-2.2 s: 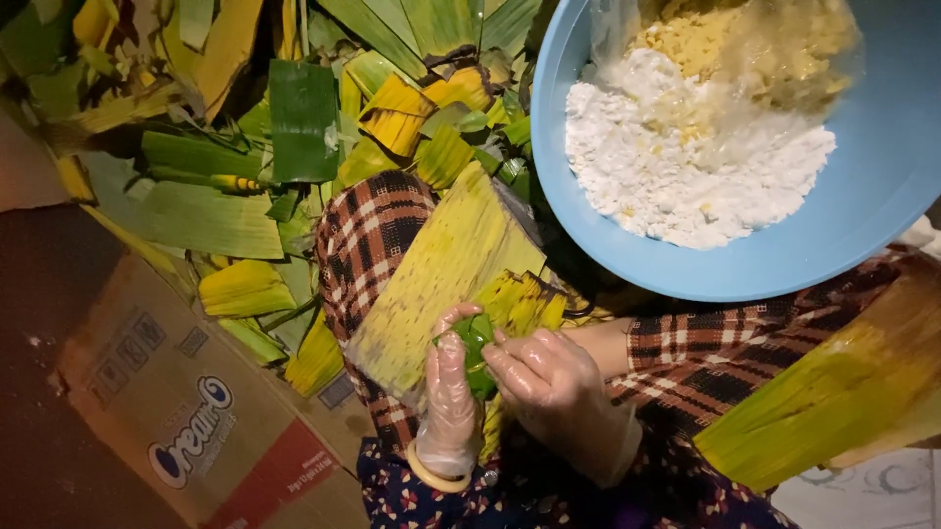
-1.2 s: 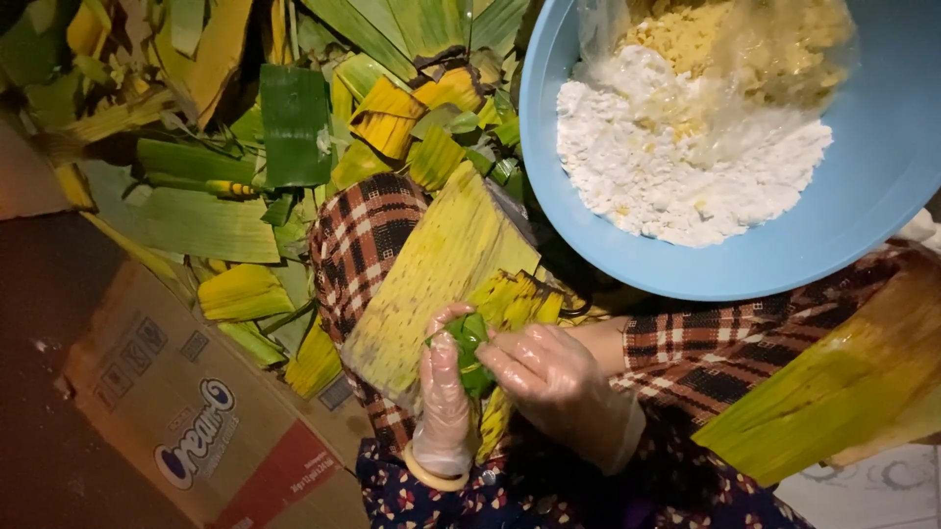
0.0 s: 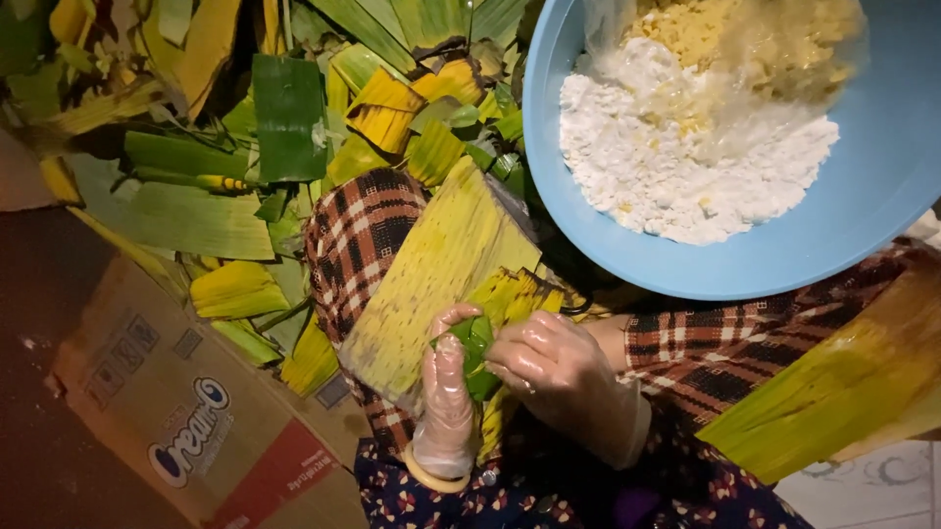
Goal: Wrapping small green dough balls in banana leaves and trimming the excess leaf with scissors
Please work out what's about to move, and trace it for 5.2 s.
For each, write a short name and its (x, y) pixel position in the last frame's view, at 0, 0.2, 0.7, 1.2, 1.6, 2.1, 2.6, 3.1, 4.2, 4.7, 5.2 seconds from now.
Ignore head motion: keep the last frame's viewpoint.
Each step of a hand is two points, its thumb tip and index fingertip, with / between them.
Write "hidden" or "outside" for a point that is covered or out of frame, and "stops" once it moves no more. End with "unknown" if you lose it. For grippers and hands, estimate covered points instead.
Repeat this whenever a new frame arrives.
right hand: (487, 354)/(494, 362) (491, 347)/(497, 363) (496, 349)/(500, 368) (503, 355)/(504, 365) (496, 367)/(498, 369) (501, 364)/(504, 368) stops

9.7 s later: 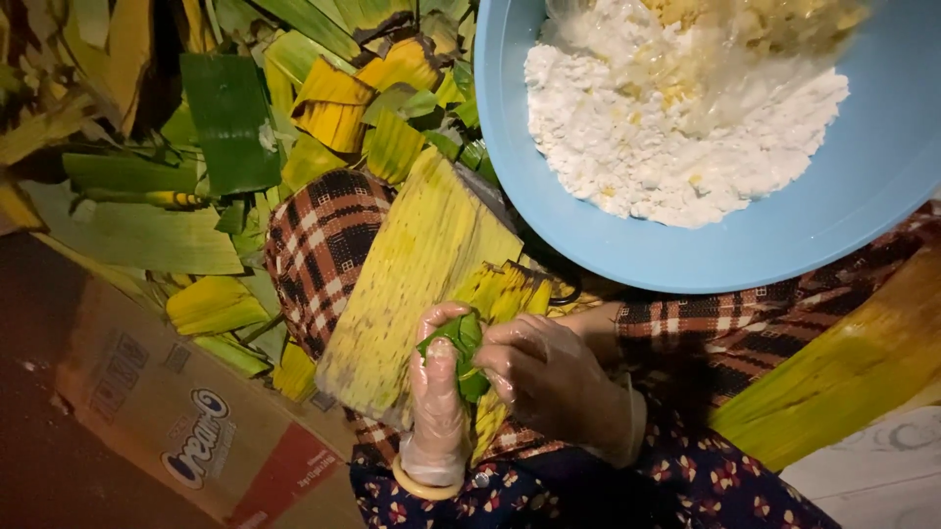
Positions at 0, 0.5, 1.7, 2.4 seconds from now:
right hand: (498, 363)/(485, 367) (499, 354)/(489, 343) stops

